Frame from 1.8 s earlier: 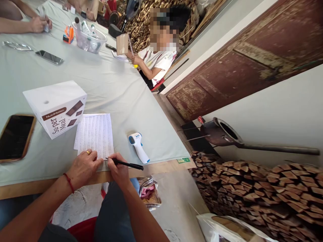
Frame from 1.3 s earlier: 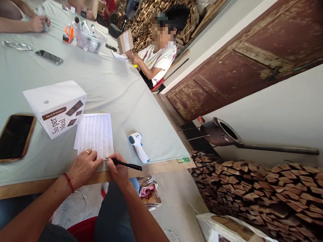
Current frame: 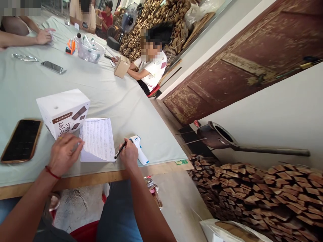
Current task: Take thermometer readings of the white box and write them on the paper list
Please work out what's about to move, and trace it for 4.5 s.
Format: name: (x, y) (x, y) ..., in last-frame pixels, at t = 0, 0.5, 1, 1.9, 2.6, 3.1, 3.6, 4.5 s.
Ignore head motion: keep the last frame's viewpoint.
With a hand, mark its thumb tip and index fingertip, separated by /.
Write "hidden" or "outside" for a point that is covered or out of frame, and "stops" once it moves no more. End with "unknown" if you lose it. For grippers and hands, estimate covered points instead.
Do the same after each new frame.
white Super Meal box: (64, 113) (63, 114) (55, 116) (80, 127) (80, 128) (66, 119) (61, 114) (63, 115)
white and blue infrared thermometer: (139, 148) (135, 142) (132, 141) (92, 152) (92, 154) (113, 146) (139, 143) (139, 146)
black pen: (121, 149) (109, 134) stops
left hand: (82, 143)/(81, 144) (63, 133)/(44, 119) (58, 128)/(47, 120) (69, 133)/(66, 129) (70, 133)/(66, 129) (66, 133)/(50, 123) (67, 131)/(39, 114) (96, 160)/(98, 163)
right hand: (121, 144)/(121, 140) (132, 147)/(137, 142) (125, 147)/(125, 147) (91, 157)/(88, 168) (89, 159)/(87, 168) (108, 154)/(107, 156) (134, 149)/(132, 148) (118, 137)/(117, 135)

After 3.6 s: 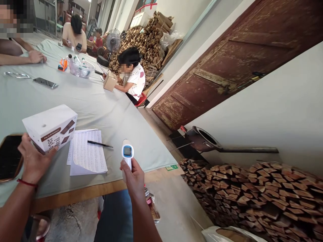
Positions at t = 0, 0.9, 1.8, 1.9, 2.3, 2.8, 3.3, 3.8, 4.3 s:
black pen: (100, 144) (100, 144) (118, 175) (119, 175) (115, 176) (114, 176) (118, 175) (115, 176) (115, 176)
left hand: (57, 146)/(30, 130) (87, 173)/(89, 177) (89, 177)/(93, 177) stops
right hand: (123, 160)/(122, 159) (110, 148)/(108, 146) (103, 173)/(103, 173) (102, 173)/(103, 175) (101, 174)/(101, 176) stops

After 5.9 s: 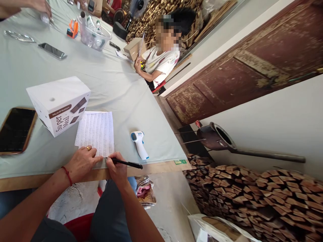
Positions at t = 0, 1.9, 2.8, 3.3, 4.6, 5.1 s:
white Super Meal box: (59, 105) (59, 104) (85, 125) (85, 125) (78, 124) (50, 105)
white and blue infrared thermometer: (139, 143) (136, 137) (109, 138) hidden (142, 144) (137, 137)
black pen: (125, 163) (99, 129) stops
left hand: (94, 159)/(98, 159) (62, 121)/(42, 108) (74, 127)/(68, 116) (74, 129)/(71, 118) (75, 126)/(69, 117) (60, 119)/(25, 100)
right hand: (110, 158)/(109, 160) (133, 146)/(139, 142) (100, 141)/(98, 144) unknown

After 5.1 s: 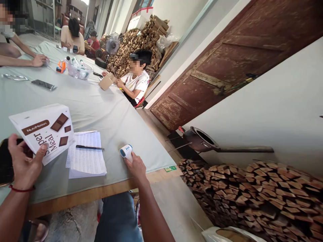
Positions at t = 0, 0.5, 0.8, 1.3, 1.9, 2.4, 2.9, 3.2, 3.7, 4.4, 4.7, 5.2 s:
white Super Meal box: (44, 132) (42, 129) (41, 125) stops
black pen: (90, 147) (90, 148) (125, 146) (136, 168) (127, 170) stops
left hand: (53, 145)/(22, 132) (50, 147)/(12, 132) (96, 172)/(100, 165) (105, 180)/(106, 172) stops
right hand: (126, 159)/(129, 155) (101, 150)/(98, 149) (114, 153)/(113, 155) (113, 168)/(113, 168) (108, 170)/(108, 173) stops

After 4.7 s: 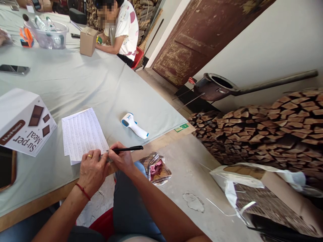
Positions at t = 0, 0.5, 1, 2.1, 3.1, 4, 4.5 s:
white Super Meal box: (27, 122) (27, 122) (27, 122) (24, 124) (66, 133) (64, 135) (21, 126)
white and blue infrared thermometer: (133, 125) (133, 125) (133, 125) (126, 125) (77, 160) (73, 163) (119, 136)
black pen: (126, 149) (125, 149) (111, 144) (89, 136) stops
left hand: (106, 161)/(107, 154) (106, 161)/(107, 154) (98, 159)/(97, 160) (27, 141)/(1, 133) (46, 141)/(42, 131) (48, 142)/(43, 135) (31, 140)/(10, 138)
right hand: (110, 150)/(111, 153) (110, 150)/(111, 153) (116, 136)/(111, 130) (120, 134)/(122, 129) (76, 169)/(78, 174) (73, 173)/(77, 175) (116, 143)/(118, 146)

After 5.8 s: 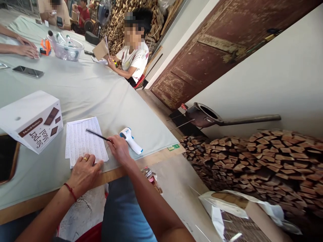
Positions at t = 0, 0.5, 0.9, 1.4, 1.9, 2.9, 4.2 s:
black pen: (99, 136) (125, 159) (124, 160) stops
right hand: (108, 141)/(106, 142) (108, 158)/(108, 157) (108, 161)/(107, 162) (107, 161)/(106, 163) (107, 161)/(106, 164) (108, 161)/(108, 164) (109, 160)/(109, 163)

